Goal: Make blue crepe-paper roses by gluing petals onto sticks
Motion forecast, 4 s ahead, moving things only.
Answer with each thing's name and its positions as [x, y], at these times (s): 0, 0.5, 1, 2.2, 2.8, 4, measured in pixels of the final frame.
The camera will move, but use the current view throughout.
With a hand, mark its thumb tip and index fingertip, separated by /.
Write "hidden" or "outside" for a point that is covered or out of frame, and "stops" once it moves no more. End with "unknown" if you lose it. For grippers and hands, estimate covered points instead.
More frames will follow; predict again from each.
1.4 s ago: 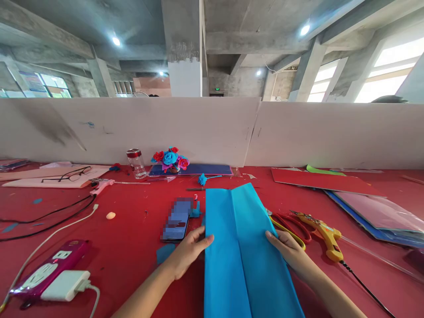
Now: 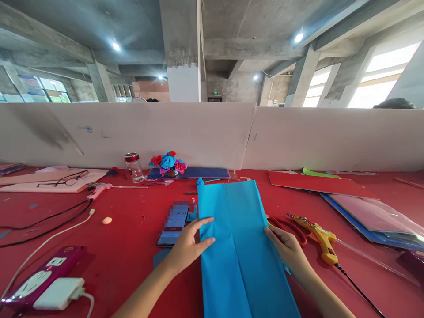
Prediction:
blue crepe-paper sheet: [237, 246] [230, 243] [227, 243] [212, 209] [211, 212] [206, 232]
scissors with red and yellow handles: [278, 226] [278, 226] [278, 226] [281, 208] [278, 194] hidden
left hand: [212, 236]/[213, 217] [215, 239]/[217, 221] [213, 227]/[218, 219] [199, 202]/[200, 183] [200, 207]/[204, 193] [204, 208]/[207, 200]
right hand: [263, 230]/[264, 241] [262, 230]/[265, 243] [260, 232]/[263, 243] [284, 224]/[280, 217] [292, 185]/[268, 196] unknown

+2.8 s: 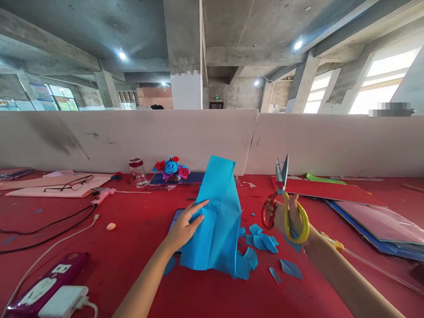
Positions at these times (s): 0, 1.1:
blue crepe-paper sheet: [215, 219] [210, 240]

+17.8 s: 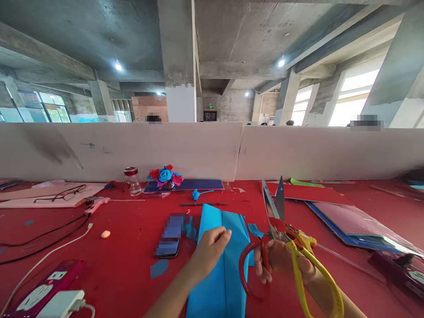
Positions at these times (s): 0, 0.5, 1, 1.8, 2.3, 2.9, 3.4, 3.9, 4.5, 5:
blue crepe-paper sheet: [224, 267] [224, 267] [224, 267] [224, 267] [221, 262] [207, 232] [221, 215] [226, 235] [237, 254] [242, 272]
scissors with red and yellow handles: hidden [285, 239] [265, 241] [319, 266] [287, 271] [280, 261] [277, 271] stops
left hand: [233, 229]/[223, 247] [148, 298]/[167, 266] [251, 233]/[255, 222] [251, 237]/[256, 225] [204, 243]/[199, 233] [197, 218]/[199, 210] [207, 207]/[212, 202] [201, 216]/[199, 208] [211, 244]/[213, 234] [212, 241]/[221, 242]

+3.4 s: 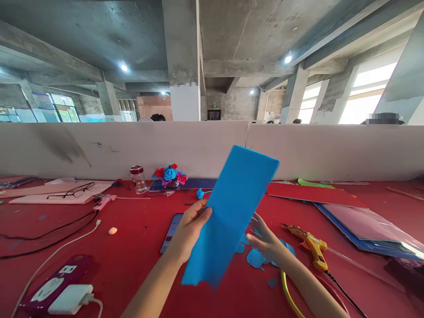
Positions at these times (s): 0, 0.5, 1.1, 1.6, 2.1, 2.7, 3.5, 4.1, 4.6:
blue crepe-paper sheet: [229, 216] [232, 236] [244, 256] [249, 276] [244, 258] [229, 245] [217, 256] [241, 260] [228, 260]
left hand: [212, 206]/[217, 202] [206, 215]/[204, 207] [216, 244]/[218, 234] [217, 241]/[227, 243] [217, 228]/[209, 242] [209, 224]/[212, 216] [210, 211]/[209, 214] [215, 219]/[218, 214] [214, 225]/[208, 230]
right hand: [246, 231]/[249, 211] [252, 220]/[250, 229] [257, 242]/[255, 244] [269, 239]/[267, 239] [263, 227]/[259, 227] [264, 227]/[264, 228] [265, 221]/[263, 221] [248, 222]/[243, 224] [242, 235]/[238, 240]

